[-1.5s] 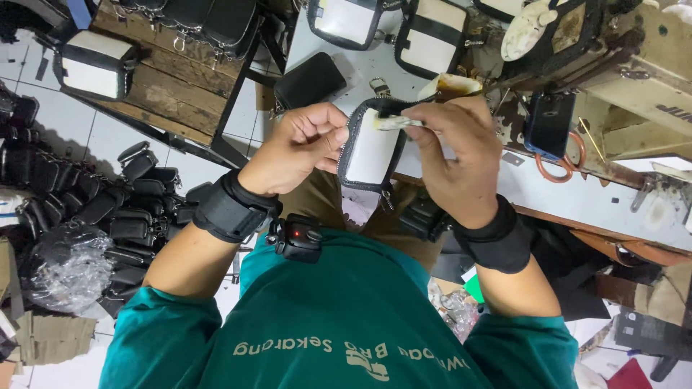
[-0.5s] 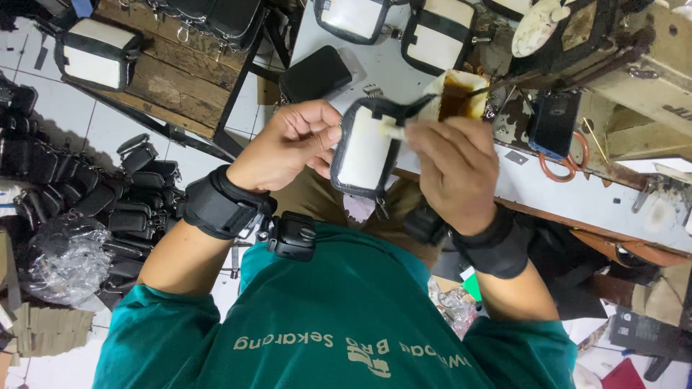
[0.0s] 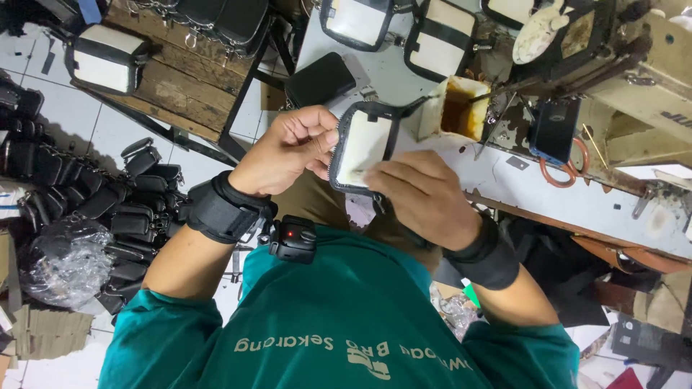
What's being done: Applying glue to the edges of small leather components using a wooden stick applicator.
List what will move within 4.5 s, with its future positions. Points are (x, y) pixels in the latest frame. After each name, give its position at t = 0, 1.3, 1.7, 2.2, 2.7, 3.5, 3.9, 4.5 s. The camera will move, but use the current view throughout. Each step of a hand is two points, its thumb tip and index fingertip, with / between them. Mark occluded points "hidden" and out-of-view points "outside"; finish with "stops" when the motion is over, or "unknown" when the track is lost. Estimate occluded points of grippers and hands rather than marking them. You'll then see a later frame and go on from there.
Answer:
black and white zippered key pouch: (363, 148) (188, 86) stops
black zippered key pouch with white lining: (320, 81) (320, 81) (320, 81) (320, 81) (322, 83) (461, 195) (465, 196) (441, 182)
glue applicator stick: (367, 174) (376, 167) (377, 166) (383, 161) (423, 139) (536, 112) (540, 125) (532, 127)
left hand: (339, 135)/(344, 139) (176, 125)/(179, 124) (192, 119)/(194, 118) (192, 122)/(197, 123) (308, 96)/(294, 68) (414, 195)/(449, 148) (412, 212)/(410, 154) (386, 213)/(380, 141)
right hand: (381, 170)/(364, 167) (396, 163)/(389, 157) (394, 165)/(393, 157) (399, 159)/(398, 151) (437, 145)/(440, 138) (467, 161)/(529, 124) (499, 158)/(547, 135) (494, 159)/(535, 139)

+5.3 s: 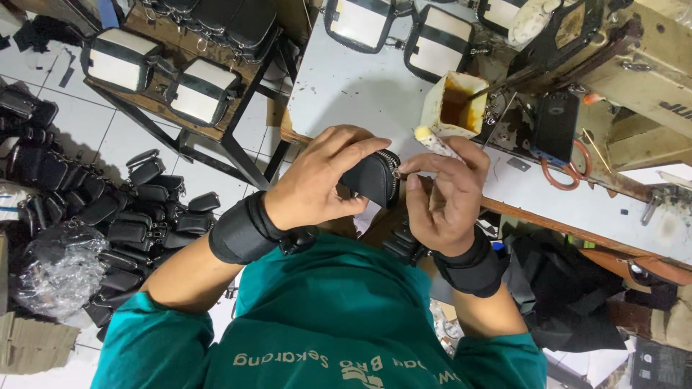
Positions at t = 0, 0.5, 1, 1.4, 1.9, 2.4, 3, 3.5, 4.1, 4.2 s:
black zippered key pouch with white lining: (369, 176) (364, 179) (358, 158) (373, 173) (379, 175) (368, 143) (381, 135) (385, 143) (382, 159) (382, 158)
glue applicator stick: (437, 146) (408, 164) (462, 157) (452, 105) (438, 118) (426, 139) (479, 104) (473, 109) (465, 124) (468, 120)
left hand: (364, 196)/(386, 143) (359, 195)/(386, 147) (359, 176)/(376, 120) (357, 184)/(390, 147) (362, 181)/(391, 141) (399, 153)/(350, 92) (358, 175)/(358, 96) (340, 130)/(335, 129) (325, 133)/(330, 139) (327, 132)/(330, 142)
right hand: (414, 178)/(438, 158) (407, 195)/(412, 178) (435, 196)/(460, 193) (399, 179)/(456, 116) (399, 186)/(441, 128) (398, 170)/(427, 145) (441, 147)/(487, 111) (435, 143)/(477, 119) (432, 158)/(468, 136) (435, 156)/(470, 134)

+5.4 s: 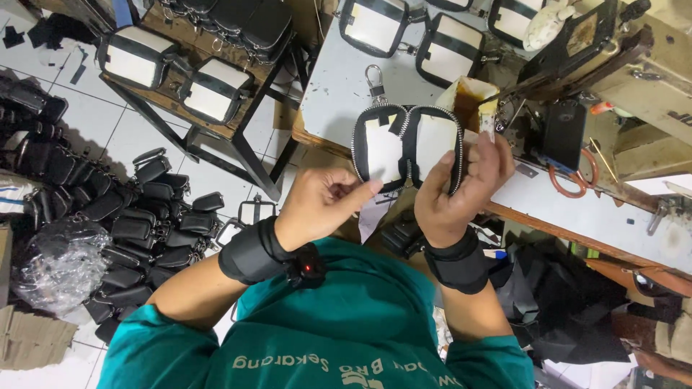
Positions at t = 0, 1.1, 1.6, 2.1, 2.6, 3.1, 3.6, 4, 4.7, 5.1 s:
black zippered key pouch with white lining: (408, 149) (371, 189) (366, 186) (363, 200) (356, 195) (354, 194) (341, 183) (358, 143) (356, 116) (364, 125)
glue applicator stick: (488, 122) (417, 118) (433, 121) (425, 116) (415, 117) (405, 112) (383, 94) (432, 71) (414, 59) (419, 72)
left hand: (377, 187)/(364, 198) (364, 156)/(372, 132) (341, 141)/(348, 140) (336, 157)/(338, 161) (334, 150)/(333, 152) (330, 144)/(330, 150) (317, 118)/(325, 131) (329, 160)/(305, 126) (315, 111)/(342, 105) (335, 104)/(358, 89)
right hand: (455, 154)/(490, 135) (397, 161)/(423, 126) (407, 156)/(441, 128) (415, 155)/(438, 119) (412, 147)/(426, 115) (399, 150)/(411, 113) (366, 143)/(385, 106) (397, 117)/(429, 84) (385, 122)/(403, 85) (393, 116)/(423, 82)

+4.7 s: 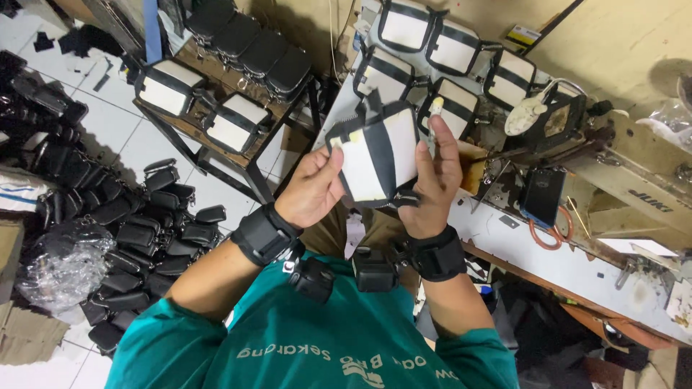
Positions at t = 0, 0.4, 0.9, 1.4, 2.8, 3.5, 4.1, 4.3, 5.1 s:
black zippered key pouch with white lining: (377, 152) (381, 159) (366, 153) (371, 145) (351, 171) (355, 170) stops
glue applicator stick: (436, 110) (436, 118) (439, 130) (423, 146) (482, 188) (468, 184) (480, 197) (545, 180) (514, 181)
left hand: (340, 143)/(364, 140) (357, 137)/(378, 125) (351, 127)/(372, 118) (353, 133)/(367, 117) (339, 180)/(332, 172) (339, 176)/(333, 169) (341, 177)/(335, 168) (338, 176)/(331, 169) (343, 181)/(331, 175)
right hand: (404, 161)/(424, 131) (410, 154)/(439, 127) (409, 169)/(437, 140) (386, 190)/(415, 155) (480, 188)/(487, 180) (463, 183)/(470, 176) (479, 195)/(479, 183) (554, 177)/(567, 167) (525, 180)/(537, 176)

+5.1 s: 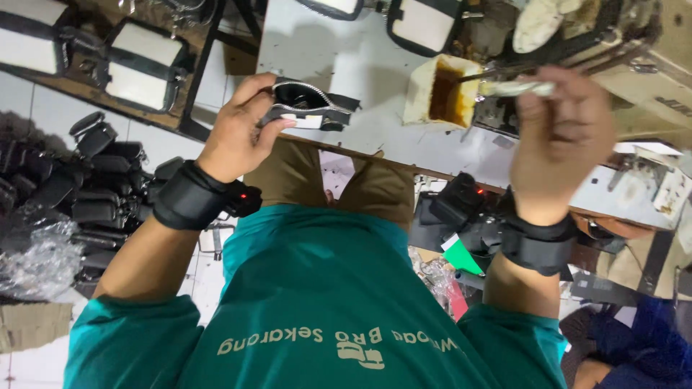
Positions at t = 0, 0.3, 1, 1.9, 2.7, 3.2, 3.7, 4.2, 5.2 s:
black zippered key pouch with white lining: (308, 106) (310, 109) (312, 111) (310, 111) (312, 111) (311, 108) (311, 108) (311, 107) (289, 91)
glue applicator stick: (512, 89) (369, 119) (361, 121) hidden hidden hidden (343, 126) (349, 126) (457, 87)
left hand: (290, 120)/(273, 113) (290, 123)/(281, 105) (290, 124)/(280, 114) (290, 123)/(279, 113) (292, 124)/(278, 113) (292, 123)/(278, 109) (291, 123)/(279, 108) (293, 122)/(279, 111) (246, 48)/(291, 56)
right hand: (527, 85)/(545, 78) (370, 122)/(373, 111) (358, 128)/(360, 133) (347, 124)/(366, 140) (358, 115)/(356, 122) (354, 118)/(358, 125) (348, 128)/(360, 134) (357, 126)/(357, 128) (461, 87)/(465, 76)

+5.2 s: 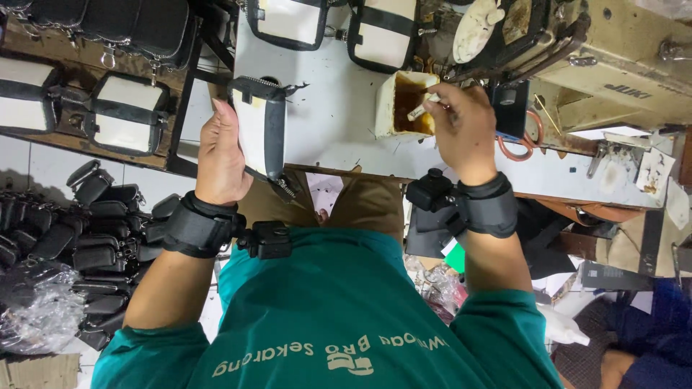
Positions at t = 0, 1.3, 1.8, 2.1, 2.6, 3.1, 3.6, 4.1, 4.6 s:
black zippered key pouch with white lining: (261, 130) (297, 128) (303, 131) (297, 133) (311, 132) (311, 136) stops
glue applicator stick: (424, 106) (310, 167) (321, 167) (314, 173) (298, 184) (297, 189) (304, 186) stops
left hand: (216, 97)/(260, 99) (278, 87)/(292, 131) (279, 100)/(314, 129) (281, 96)/(318, 135) (284, 100)/(303, 127) (292, 93)/(315, 132) (299, 135)/(333, 125) (290, 109)/(322, 141) (292, 106)/(323, 143)
right hand: (427, 105)/(430, 96) (328, 162)/(307, 156) (336, 164)/(325, 157) (335, 172)/(322, 173) (314, 184)/(296, 185) (321, 186)/(302, 189) (324, 187)/(306, 193) (333, 181)/(311, 183) (330, 181)/(316, 182)

